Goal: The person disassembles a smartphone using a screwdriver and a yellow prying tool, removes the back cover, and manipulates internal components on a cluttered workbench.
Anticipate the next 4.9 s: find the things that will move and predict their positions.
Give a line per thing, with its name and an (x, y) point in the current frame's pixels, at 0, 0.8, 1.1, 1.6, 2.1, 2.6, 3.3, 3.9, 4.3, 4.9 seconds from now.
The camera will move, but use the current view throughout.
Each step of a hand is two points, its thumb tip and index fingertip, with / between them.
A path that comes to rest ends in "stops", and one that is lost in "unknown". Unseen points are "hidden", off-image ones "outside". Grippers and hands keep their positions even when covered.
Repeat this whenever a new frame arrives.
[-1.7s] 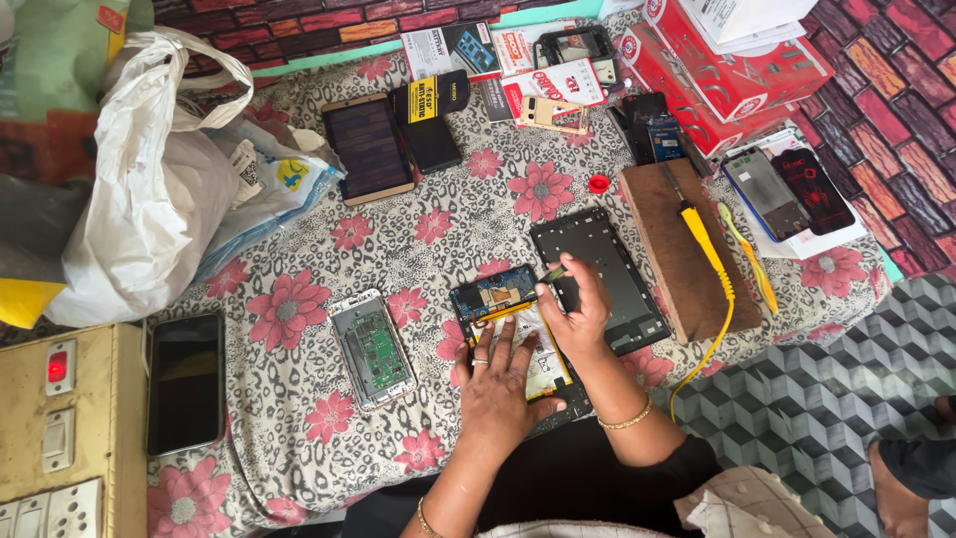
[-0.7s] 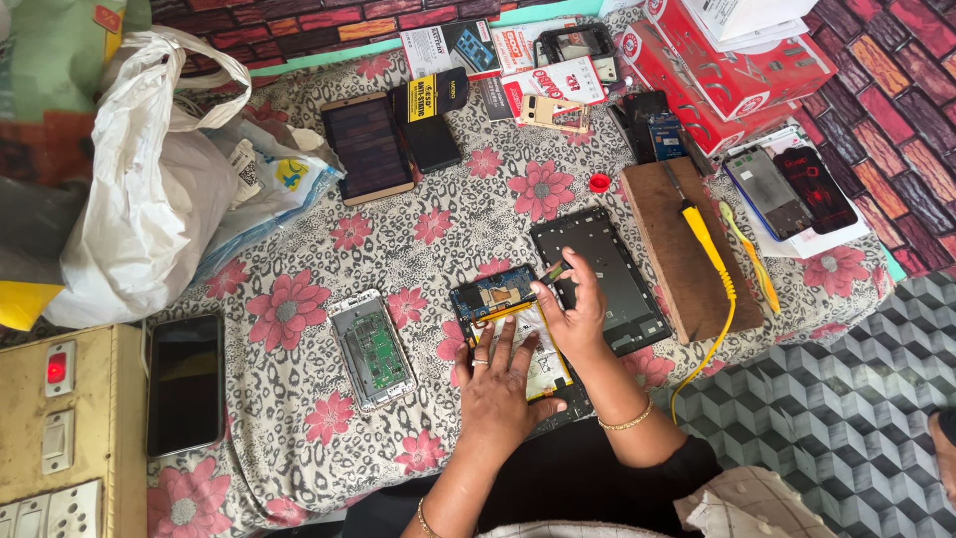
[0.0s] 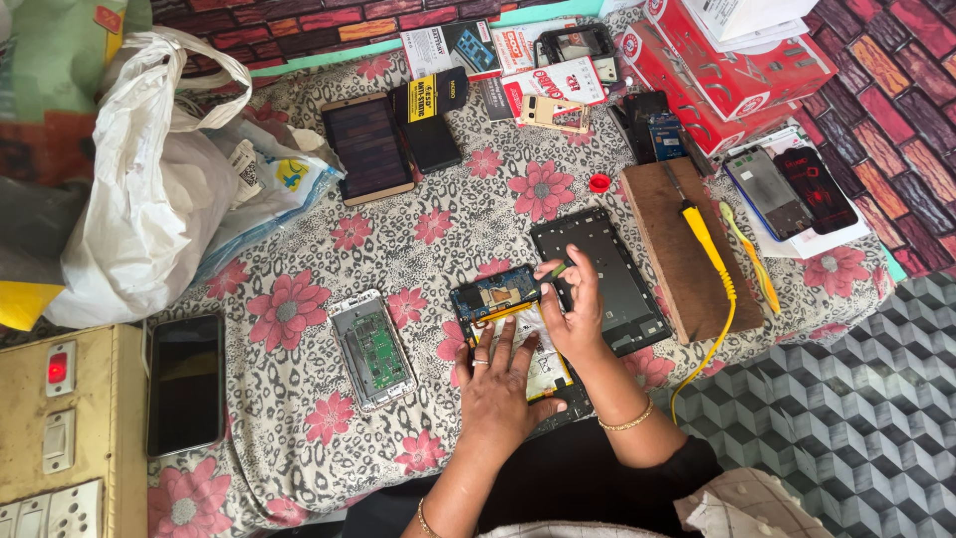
small green-handled screwdriver: (551, 275) (553, 277) (554, 277) (560, 276) (646, 263) (657, 262) (681, 258) (645, 268) (603, 239) (563, 256)
left hand: (563, 412)/(531, 333) (564, 412)/(532, 332) (564, 410)/(531, 333) (566, 411)/(532, 334) (567, 399)/(531, 333) (609, 291)/(608, 273) (601, 267)/(604, 260) (504, 351)/(454, 302) (496, 362)/(451, 296) (479, 363)/(451, 303)
right hand: (543, 285)/(569, 247) (546, 287)/(572, 249) (544, 287)/(570, 250) (551, 289)/(580, 254) (638, 270)/(692, 233) (650, 271)/(703, 235) (672, 268)/(731, 237) (634, 279)/(686, 242) (588, 251)/(641, 216) (565, 265)/(605, 218)

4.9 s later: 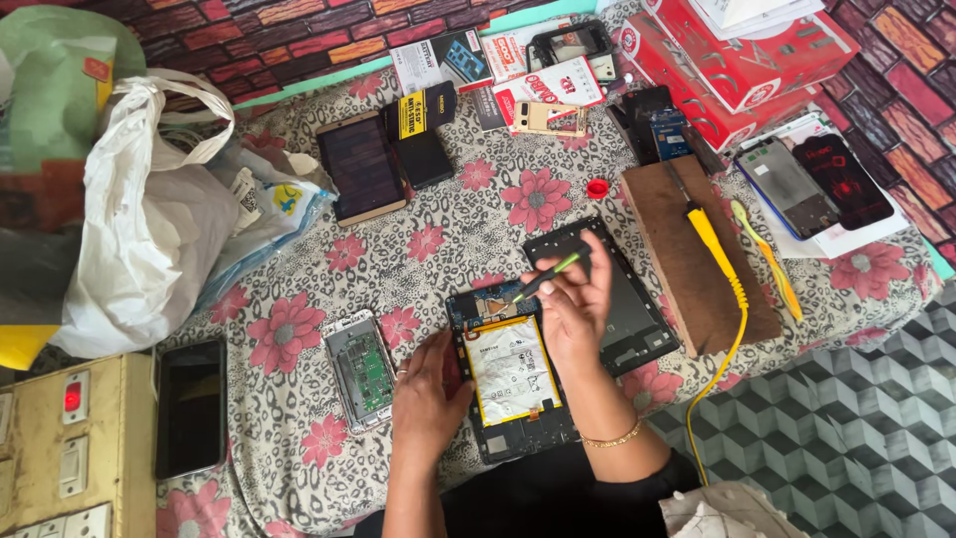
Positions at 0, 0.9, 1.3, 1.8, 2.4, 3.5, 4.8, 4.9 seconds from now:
small green-handled screwdriver: (548, 273) (511, 285) (510, 298) (530, 290) (527, 291) (501, 293) (463, 290) (459, 294)
left hand: (473, 382)/(441, 324) (489, 397)/(456, 349) (486, 439)/(459, 370) (472, 405)/(438, 337) (469, 403)/(448, 353) (487, 388)/(451, 339) (487, 405)/(463, 340) (488, 405)/(464, 340)
right hand: (549, 282)/(590, 232) (503, 303)/(521, 252) (507, 315)/(516, 262) (528, 303)/(541, 247) (524, 305)/(537, 248) (497, 310)/(509, 259) (463, 305)/(445, 269) (463, 309)/(444, 275)

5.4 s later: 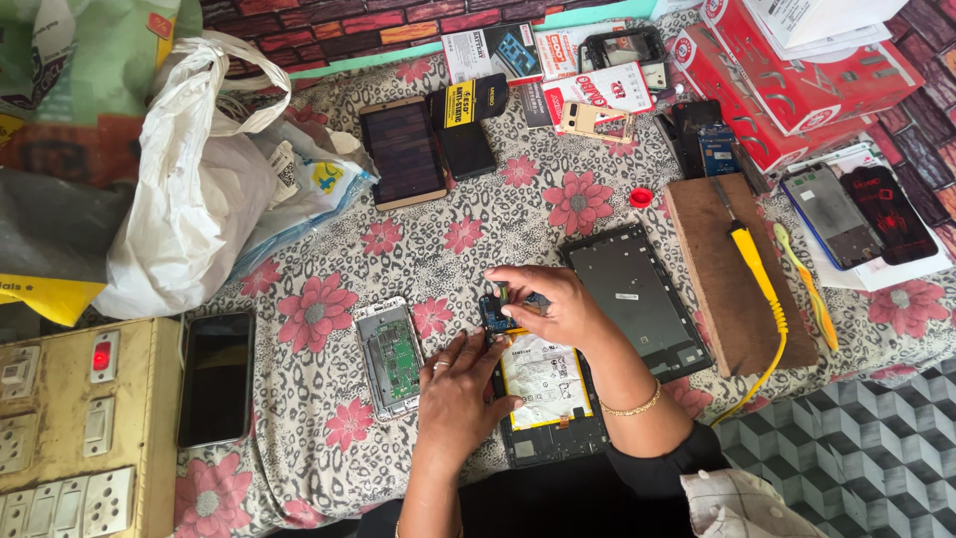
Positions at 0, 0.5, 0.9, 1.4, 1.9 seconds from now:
small green-handled screwdriver: (503, 294) (517, 312) (516, 303) (527, 309) (523, 310)
right hand: (503, 309)/(488, 273) (519, 312)/(516, 293) (512, 315)/(517, 284) (517, 313)/(532, 284) (512, 307)/(524, 278)

